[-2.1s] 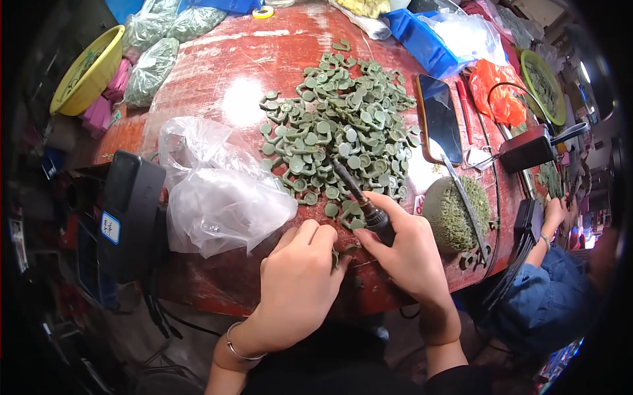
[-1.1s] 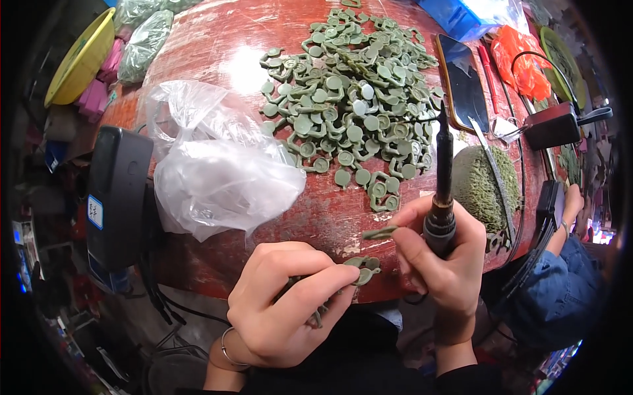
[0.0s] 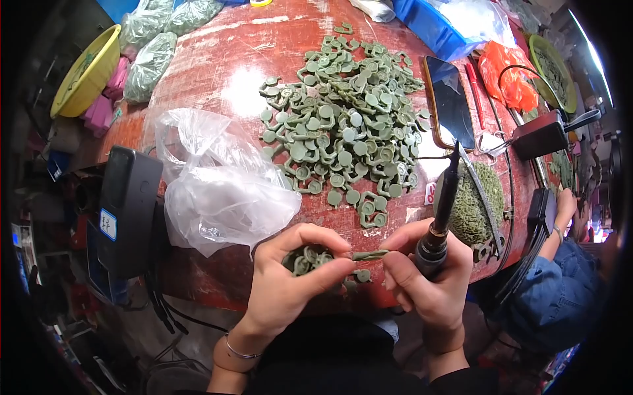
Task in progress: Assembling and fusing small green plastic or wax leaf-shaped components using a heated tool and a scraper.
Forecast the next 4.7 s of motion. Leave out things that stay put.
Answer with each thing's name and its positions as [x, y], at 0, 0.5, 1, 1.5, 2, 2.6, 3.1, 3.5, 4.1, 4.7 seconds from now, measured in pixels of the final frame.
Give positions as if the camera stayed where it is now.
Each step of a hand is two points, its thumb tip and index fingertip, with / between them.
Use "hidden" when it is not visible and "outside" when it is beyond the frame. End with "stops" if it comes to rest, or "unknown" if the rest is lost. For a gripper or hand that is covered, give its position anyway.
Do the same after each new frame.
black soldering iron: [436, 237] [433, 257] [406, 220] [384, 213] [365, 214] [413, 245] [416, 281] [429, 243] [382, 209] [400, 220]
bunch of green wax pieces: [308, 263] [312, 297] [300, 279] [308, 263] [309, 263] [313, 267] [313, 278] [295, 288] [289, 282] [305, 266]
green two-disc wax piece: [368, 255] [368, 272] [324, 267] hidden hidden hidden hidden hidden hidden hidden
green two-disc wax piece: [372, 217] [372, 217] [372, 217] [364, 225] [356, 223] [368, 246] [361, 268] [343, 277] [313, 266] hidden
green two-disc wax piece: hidden hidden hidden hidden hidden [362, 213] [362, 213] [362, 213] [357, 224] [362, 246]
left hand: [342, 266]/[342, 250] [350, 284]/[348, 265] [309, 271]/[321, 246] [342, 262]/[341, 250] [345, 263]/[334, 256] [351, 269]/[344, 261] [350, 276]/[348, 265] [336, 285]/[328, 269] [307, 283]/[313, 259] [342, 258]/[339, 245]
right hand: [385, 257]/[386, 245] [381, 276]/[381, 249] [387, 235]/[395, 197] [372, 234]/[387, 206] [365, 237]/[371, 201] [375, 266]/[384, 248] [378, 294]/[380, 281] [392, 252]/[394, 235] [370, 231]/[382, 214] [375, 256]/[382, 236]

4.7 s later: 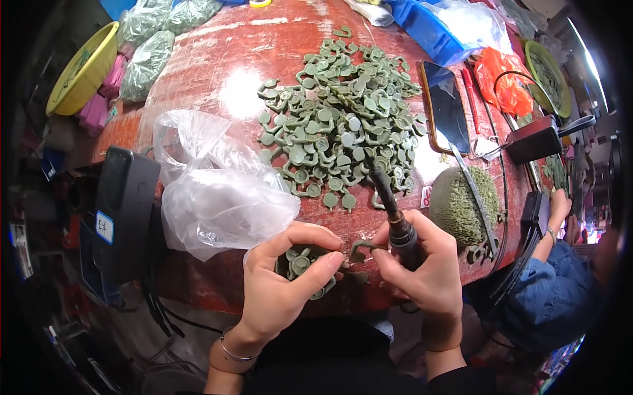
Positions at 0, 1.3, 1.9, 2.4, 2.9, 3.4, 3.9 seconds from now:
black soldering iron: [398, 223] [401, 211] [417, 249] [453, 224] [410, 239] [398, 221] [408, 219]
bunch of green wax pieces: [305, 269] [312, 280] [315, 260] [312, 277] [311, 289] [320, 277] [316, 271]
green two-disc wax piece: [362, 249] [327, 253] hidden hidden hidden hidden hidden
green two-disc wax piece: [379, 200] [379, 221] [375, 244] [356, 253] [357, 263] hidden hidden
left hand: [341, 261]/[338, 247] [312, 269]/[326, 243] [350, 256]/[350, 248] [346, 266]/[340, 254] [337, 271]/[339, 257] [292, 260]/[331, 256] [347, 268]/[345, 258]
right hand: [373, 259]/[380, 238] [385, 232]/[396, 206] [389, 253]/[397, 243] [420, 231]/[421, 213] [406, 244]/[394, 217] [386, 236]/[399, 204] [391, 236]/[404, 215]

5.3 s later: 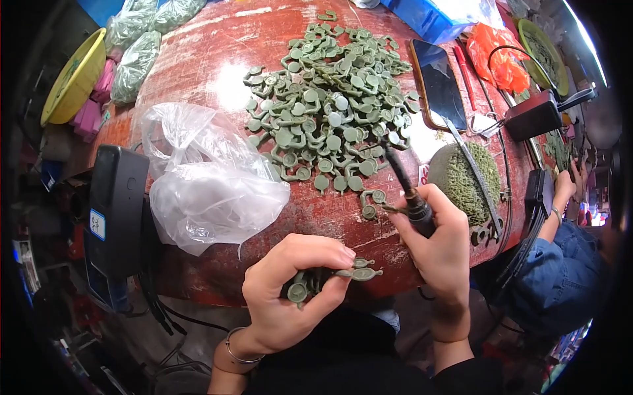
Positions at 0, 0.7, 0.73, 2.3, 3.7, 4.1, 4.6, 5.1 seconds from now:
black soldering iron: [413, 200] [429, 229] [429, 229] [418, 271] [420, 254] [412, 258] [415, 262] [412, 281]
bunch of green wax pieces: [307, 284] [320, 271] [320, 271] [321, 268] [318, 275] [313, 282] [310, 299] [304, 293]
green two-disc wax piece: [392, 208] [382, 239] [382, 239] [369, 261] [359, 262] [356, 263] [357, 268] [340, 259]
left hand: [343, 273]/[343, 260] [304, 270]/[330, 239] [305, 269]/[330, 241] [359, 268]/[360, 248] [355, 279]/[357, 257] [351, 277]/[346, 254] [334, 280]/[338, 261] [319, 272]/[321, 254]
right hand: [396, 217]/[406, 208] [389, 244]/[377, 238] [388, 244]/[377, 237] [375, 277]/[383, 251] [370, 270]/[372, 258] [367, 272]/[366, 255] [367, 272]/[380, 239] [382, 301]/[413, 277]

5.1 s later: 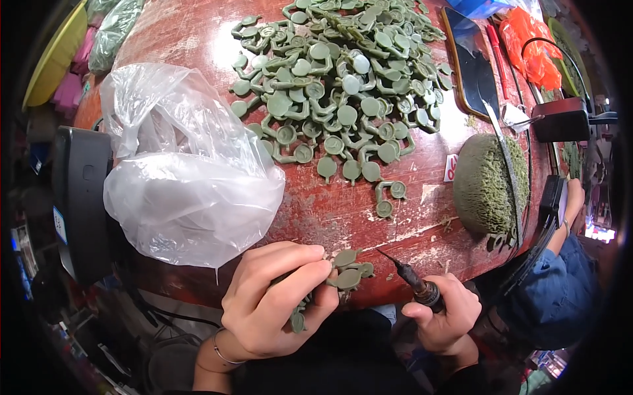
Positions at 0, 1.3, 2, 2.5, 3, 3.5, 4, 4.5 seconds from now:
black soldering iron: [421, 289] [416, 290] [416, 289] [416, 289] [417, 289] [417, 289] [475, 274] [442, 282]
left hand: [318, 279]/[323, 264] [333, 279]/[330, 259] unknown
right hand: [387, 310]/[422, 283] [384, 307]/[420, 282] [384, 305]/[418, 284] [385, 306]/[419, 284] [385, 306]/[419, 283] [385, 305]/[419, 284] [456, 283]/[464, 265] [410, 305]/[428, 275]

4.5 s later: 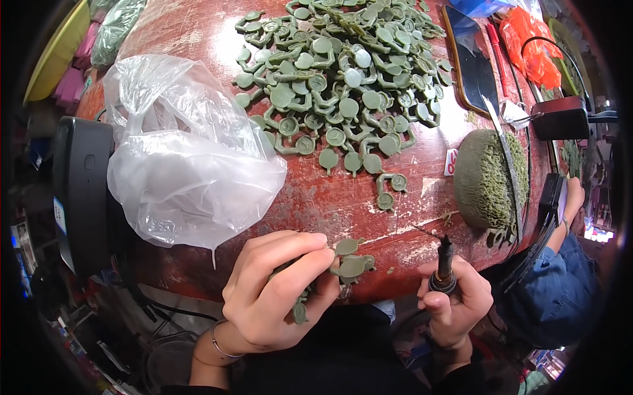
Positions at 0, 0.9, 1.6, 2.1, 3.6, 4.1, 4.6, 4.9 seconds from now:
black soldering iron: [443, 276] [427, 178] [429, 199] [466, 232] [481, 248] [409, 204] [417, 176] [423, 181]
bunch of green wax pieces: [300, 296] [125, 288] [175, 176] [173, 145] [172, 135] stops
green two-disc wax piece: [390, 190] [395, 205] [400, 229] [410, 269] [387, 290] hidden hidden hidden
green two-disc wax piece: hidden hidden hidden hidden hidden [375, 205] [376, 219] [357, 265]
green two-disc wax piece: hidden hidden hidden hidden hidden hidden [398, 184] [399, 198]
left hand: [325, 269]/[331, 250] [86, 280]/[87, 256] [165, 185]/[159, 175] [180, 157]/[141, 123] [356, 291]/[365, 272] [352, 226]/[352, 202] [367, 232]/[357, 216] [353, 269]/[344, 256]
right hand: [411, 299]/[429, 270] [400, 200]/[420, 183] [403, 225]/[419, 219] [416, 263]/[421, 248] [420, 263]/[415, 231] [381, 226]/[386, 176] [398, 200]/[409, 166] [399, 208]/[419, 174]

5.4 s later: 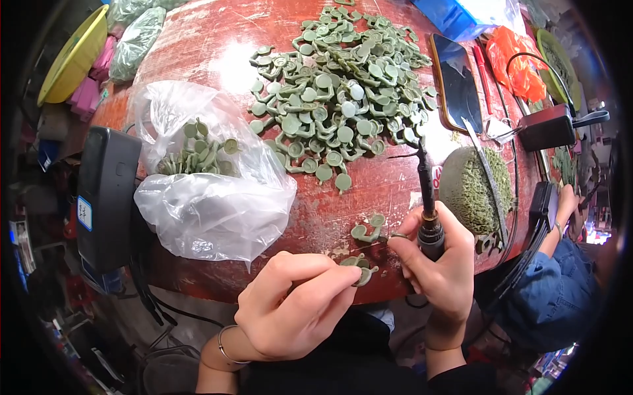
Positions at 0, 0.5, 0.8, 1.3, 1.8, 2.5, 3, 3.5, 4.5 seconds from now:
black soldering iron: [430, 225] [440, 226] [424, 224] [411, 266] [407, 283] [414, 283] [418, 283] [389, 223] [452, 290]
green two-disc wax piece: [356, 270] [357, 293] [358, 298] [338, 267] [340, 266] [341, 267] [341, 266] [299, 263] hidden
green two-disc wax piece: [386, 237] [388, 243] [383, 242] [359, 241] [359, 241] [359, 241] [359, 241] [356, 243] [387, 300]
left hand: [343, 279]/[355, 267] [354, 301]/[351, 301] [344, 309]/[355, 297] [331, 275]/[339, 263] [331, 276]/[336, 262] [331, 277]/[338, 263] [331, 277]/[337, 263] [326, 267]/[324, 256] [365, 293]/[379, 279]
right hand: [392, 242]/[408, 232] [396, 243]/[411, 237] [390, 243]/[402, 235] [385, 289]/[406, 262] [381, 305]/[409, 281] unknown

